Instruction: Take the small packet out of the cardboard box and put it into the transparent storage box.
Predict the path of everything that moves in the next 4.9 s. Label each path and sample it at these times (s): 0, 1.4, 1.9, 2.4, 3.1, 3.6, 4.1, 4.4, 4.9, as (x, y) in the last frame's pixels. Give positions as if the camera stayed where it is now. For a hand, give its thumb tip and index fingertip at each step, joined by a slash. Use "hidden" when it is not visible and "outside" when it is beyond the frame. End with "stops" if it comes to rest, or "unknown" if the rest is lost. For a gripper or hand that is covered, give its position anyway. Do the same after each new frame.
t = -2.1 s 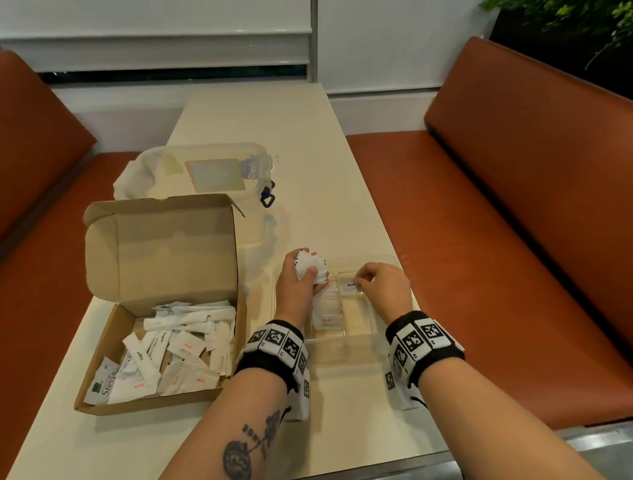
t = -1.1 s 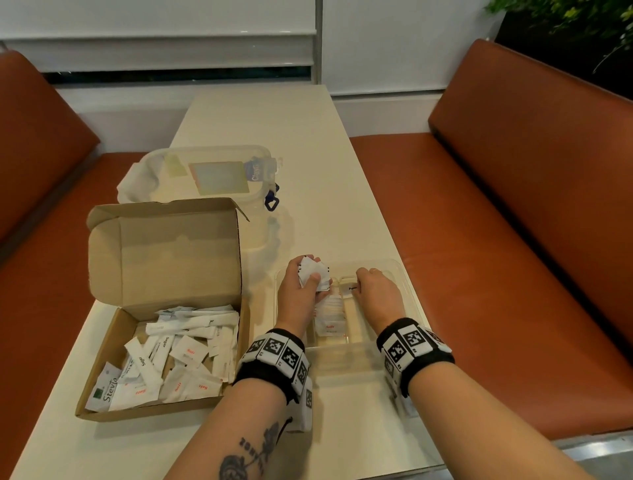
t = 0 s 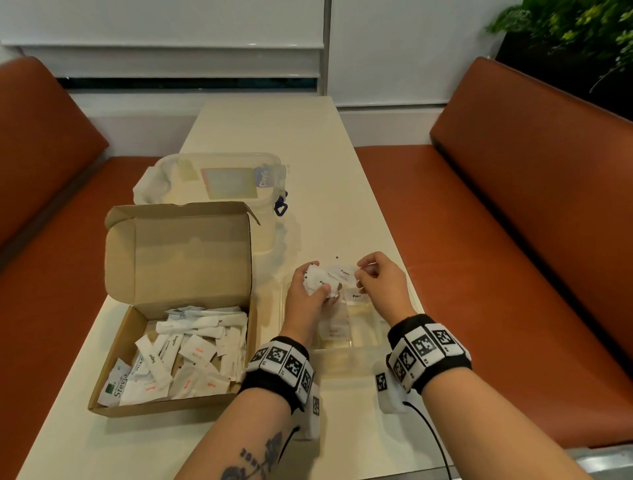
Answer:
small white packet: (344, 273) (351, 294) (351, 294) (351, 294) hidden hidden hidden hidden hidden
small white packet: hidden hidden (332, 282) (342, 272) (350, 294) (350, 294) (353, 297) stops
small white packet: hidden hidden hidden hidden hidden hidden (327, 284) (330, 289) (348, 279)
left hand: (327, 286)/(319, 264) (324, 285)/(317, 260) (331, 289)/(325, 261) (324, 292)/(319, 262) (322, 291)/(320, 264) (323, 292)/(320, 263) (326, 289)/(321, 261) (323, 284)/(322, 260) (317, 278)/(319, 255)
right hand: (361, 271)/(359, 266) (351, 280)/(354, 281) (332, 283)/(337, 274) (353, 269)/(351, 273) (361, 286)/(355, 285) (364, 290)/(359, 293) (326, 278)/(330, 271) (331, 281)/(335, 273) (358, 273)/(353, 269)

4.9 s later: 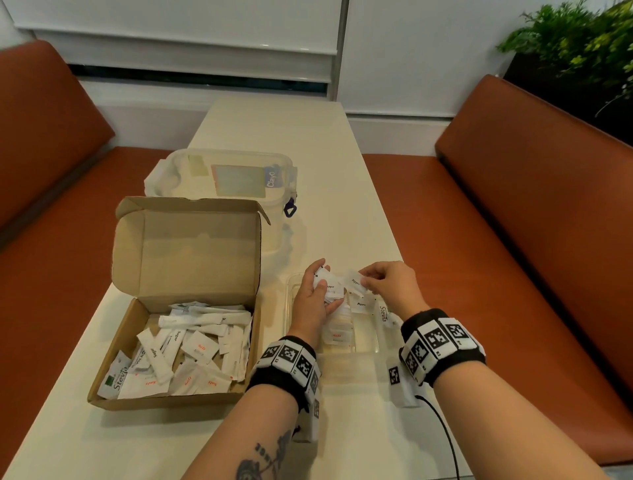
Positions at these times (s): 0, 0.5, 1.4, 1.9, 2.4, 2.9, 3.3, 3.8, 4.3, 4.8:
small white packet: (355, 284) (357, 301) (360, 306) (360, 306) (360, 306) hidden hidden hidden hidden hidden
small white packet: hidden hidden hidden (338, 287) (357, 274) (358, 302) (358, 305) (358, 308) (358, 308) hidden
small white packet: hidden hidden hidden hidden hidden hidden hidden hidden (338, 284) (359, 302)
left hand: (323, 281)/(327, 259) (324, 282)/(329, 260) (325, 283)/(329, 261) (331, 294)/(334, 262) (330, 292)/(335, 268) stops
right hand: (364, 279)/(360, 275) (367, 297)/(361, 300) (353, 279)/(358, 284) (339, 285)/(344, 282) (366, 274)/(364, 278) (368, 302)/(365, 303) (374, 303)/(370, 305) (337, 278)/(342, 276) (341, 284)/(342, 284) (369, 299)/(369, 303)

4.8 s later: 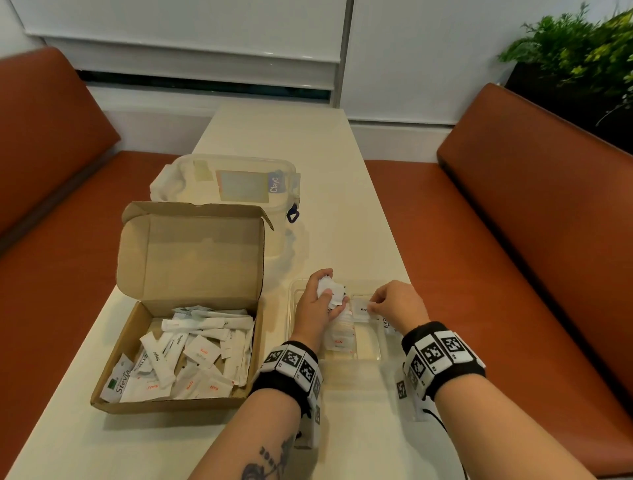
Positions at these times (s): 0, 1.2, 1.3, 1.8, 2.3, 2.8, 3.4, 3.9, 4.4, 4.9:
small white packet: hidden hidden hidden (338, 292) (338, 286) (364, 304) (361, 312) stops
right hand: (370, 305)/(371, 309) (340, 284)/(346, 284) (335, 291)/(342, 286) (344, 289)/(345, 291) (342, 288)/(346, 293) (372, 303)/(375, 304) (378, 306)/(371, 304) (373, 304)/(371, 303) (336, 283)/(344, 292) (357, 288)/(359, 289)

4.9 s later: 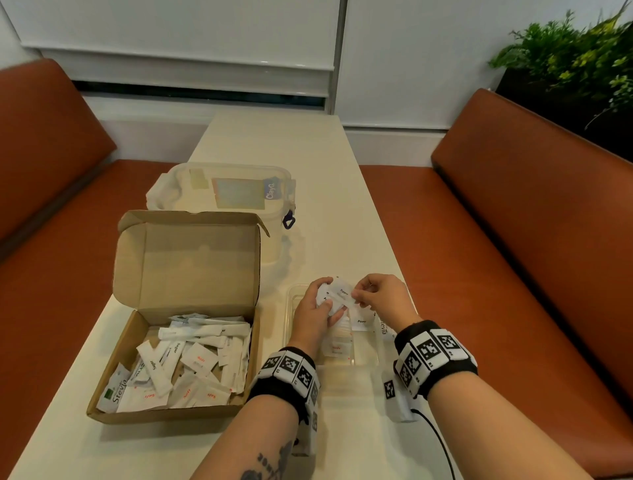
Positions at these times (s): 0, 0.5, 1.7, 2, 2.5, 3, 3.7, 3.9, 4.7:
small white packet: (342, 291) (359, 314) (359, 322) (359, 322) (359, 322) hidden hidden hidden hidden
small white packet: hidden hidden hidden (333, 300) (349, 284) (358, 316) (356, 316) (356, 317) (362, 324)
right hand: (354, 292)/(355, 294) (373, 309)/(366, 313) (335, 287)/(335, 294) (332, 305)/(338, 302) (356, 287)/(354, 288) (370, 310)/(364, 312) (369, 312)/(368, 316) (365, 308)/(364, 311) (334, 292)/(335, 298)

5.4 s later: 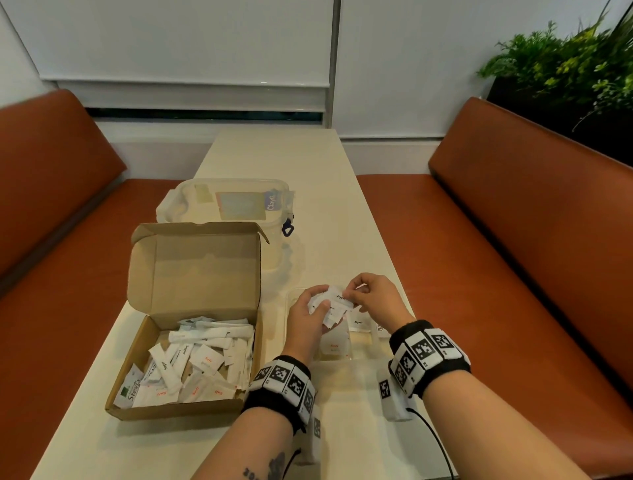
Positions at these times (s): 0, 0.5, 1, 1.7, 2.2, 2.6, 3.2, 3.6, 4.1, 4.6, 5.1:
bunch of small white packets: (327, 308) (318, 305) (316, 310) (312, 300) (317, 304) (322, 306) (319, 305) stops
small white packet: (338, 297) (355, 319) (352, 318) (355, 321) (357, 323) (357, 323) hidden hidden hidden hidden hidden
small white packet: hidden hidden hidden (319, 299) (331, 295) (337, 294) (356, 323) (354, 319) (356, 326) (356, 326) hidden
small white packet: hidden hidden hidden hidden hidden hidden hidden (327, 297) (330, 298) (357, 305) (355, 321)
left hand: (327, 303)/(331, 289) (315, 298)/(319, 282) (314, 304)/(317, 288) (314, 292)/(315, 279) (316, 296)/(321, 284) (321, 299)/(325, 287) (312, 297)/(316, 285) stops
right hand: (344, 292)/(348, 293) (359, 315)/(359, 318) (369, 318)/(362, 322) (317, 286)/(326, 296) (338, 292)/(339, 295) (346, 290)/(344, 294) (360, 317)/(359, 319) (370, 322)/(367, 323) (338, 287)/(342, 296) (364, 302)/(364, 307) (363, 322)/(362, 322)

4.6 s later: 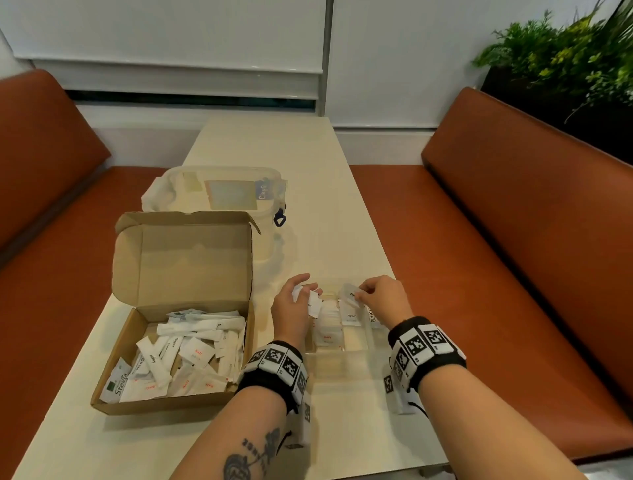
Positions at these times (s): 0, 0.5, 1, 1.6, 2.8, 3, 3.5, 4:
small white packet: (350, 296) (348, 312) (346, 311) hidden hidden hidden hidden hidden
small white packet: hidden hidden hidden (316, 300) (348, 312) (347, 311) (351, 318) (351, 318)
small white packet: hidden hidden hidden hidden (310, 296) (310, 297) (317, 295) (349, 303)
left hand: (305, 290)/(311, 277) (306, 287)/(311, 276) (307, 287)/(313, 277) (318, 284)/(316, 276) (298, 291)/(311, 277) (300, 290)/(311, 277) (306, 285)/(312, 268) (288, 291)/(290, 267)
right hand: (358, 293)/(357, 298) (356, 313)/(355, 313) (362, 309)/(358, 313) (314, 298)/(324, 292) (362, 307)/(355, 307) (360, 305)/(358, 310) (329, 279)/(334, 291) (357, 297)/(357, 302)

